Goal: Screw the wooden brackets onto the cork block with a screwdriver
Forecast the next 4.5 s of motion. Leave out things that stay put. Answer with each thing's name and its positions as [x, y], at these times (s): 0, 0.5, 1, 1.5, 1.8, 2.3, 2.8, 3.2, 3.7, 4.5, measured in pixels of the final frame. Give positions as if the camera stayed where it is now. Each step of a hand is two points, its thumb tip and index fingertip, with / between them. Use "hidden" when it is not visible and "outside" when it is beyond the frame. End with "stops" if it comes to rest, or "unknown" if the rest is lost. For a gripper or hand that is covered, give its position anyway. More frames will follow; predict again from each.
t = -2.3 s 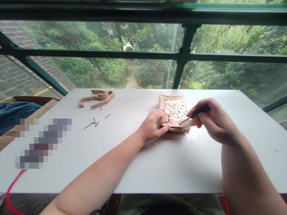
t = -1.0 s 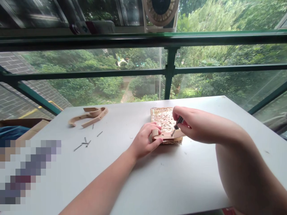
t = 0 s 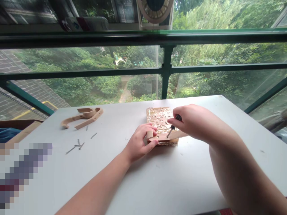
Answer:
right hand: [170, 120]/[183, 124] [181, 124]/[182, 127] [175, 124]/[182, 126] [170, 118]/[184, 126] [171, 115]/[183, 124] [176, 128]/[169, 129] [171, 129]/[170, 132] [171, 124]/[172, 127] [175, 132]/[170, 133] [181, 126]/[173, 127]

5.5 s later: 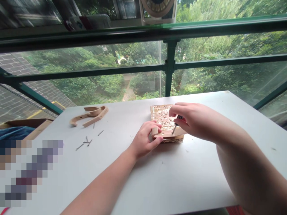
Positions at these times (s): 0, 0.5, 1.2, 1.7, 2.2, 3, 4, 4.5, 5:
right hand: [177, 119]/[175, 121] [187, 124]/[178, 127] [181, 122]/[185, 125] [176, 114]/[190, 122] [169, 128]/[167, 131] [180, 124]/[175, 126] [169, 120]/[170, 125] [186, 128]/[175, 128] [183, 126]/[178, 128]

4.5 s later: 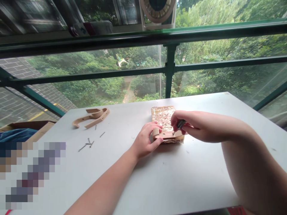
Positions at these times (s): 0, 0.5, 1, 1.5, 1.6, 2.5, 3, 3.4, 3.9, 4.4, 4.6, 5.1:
right hand: [186, 129]/[176, 129] [184, 127]/[179, 129] [174, 119]/[184, 120] [170, 131]/[170, 128] [178, 131]/[170, 127] [178, 119]/[186, 121] [180, 132]/[171, 128] [185, 126]/[178, 128] [181, 127]/[182, 125] [173, 118]/[188, 123] [171, 117]/[184, 122] [173, 126]/[173, 127]

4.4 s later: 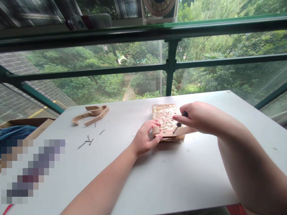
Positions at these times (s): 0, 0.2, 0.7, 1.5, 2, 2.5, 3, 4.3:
right hand: [174, 116]/[189, 121] [172, 115]/[185, 121] [173, 124]/[174, 125] [179, 123]/[175, 122] [176, 121]/[192, 122] [175, 119]/[175, 118] [182, 127]/[173, 127] [172, 121]/[185, 121]

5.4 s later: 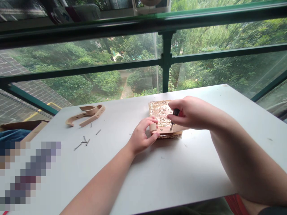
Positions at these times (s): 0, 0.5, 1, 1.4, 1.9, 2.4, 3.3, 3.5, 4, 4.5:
right hand: [170, 118]/[183, 115] [172, 121]/[165, 121] [182, 120]/[175, 123] [177, 122]/[178, 121] [172, 120]/[184, 116] [172, 115]/[186, 114] [181, 121]/[173, 124] [182, 121]/[174, 123] [170, 120]/[181, 115] [166, 120]/[173, 118]

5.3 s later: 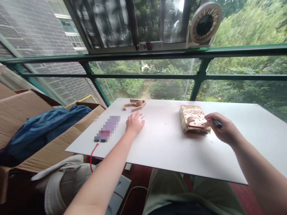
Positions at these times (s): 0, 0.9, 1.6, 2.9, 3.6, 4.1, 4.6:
black-handled screwdriver: [215, 122] [194, 132] [192, 132] [242, 132] [224, 117] [232, 118] [230, 120]
curved wooden bracket: [198, 124] [200, 124] [199, 124] [204, 122] stops
curved wooden bracket: [139, 107] [139, 108] [145, 104] [211, 113] [199, 116] [198, 120] [198, 119]
left hand: [143, 121]/[142, 115] [135, 110]/[134, 107] [139, 108]/[140, 106] [203, 117]/[201, 115] [195, 110]/[191, 107] [194, 114]/[191, 111] [191, 113]/[190, 110]
right hand: [209, 121]/[206, 120] [190, 128]/[189, 126] [189, 129]/[188, 126] [232, 124]/[222, 121] [216, 115]/[213, 112] [220, 114]/[216, 114] [217, 115]/[213, 114]

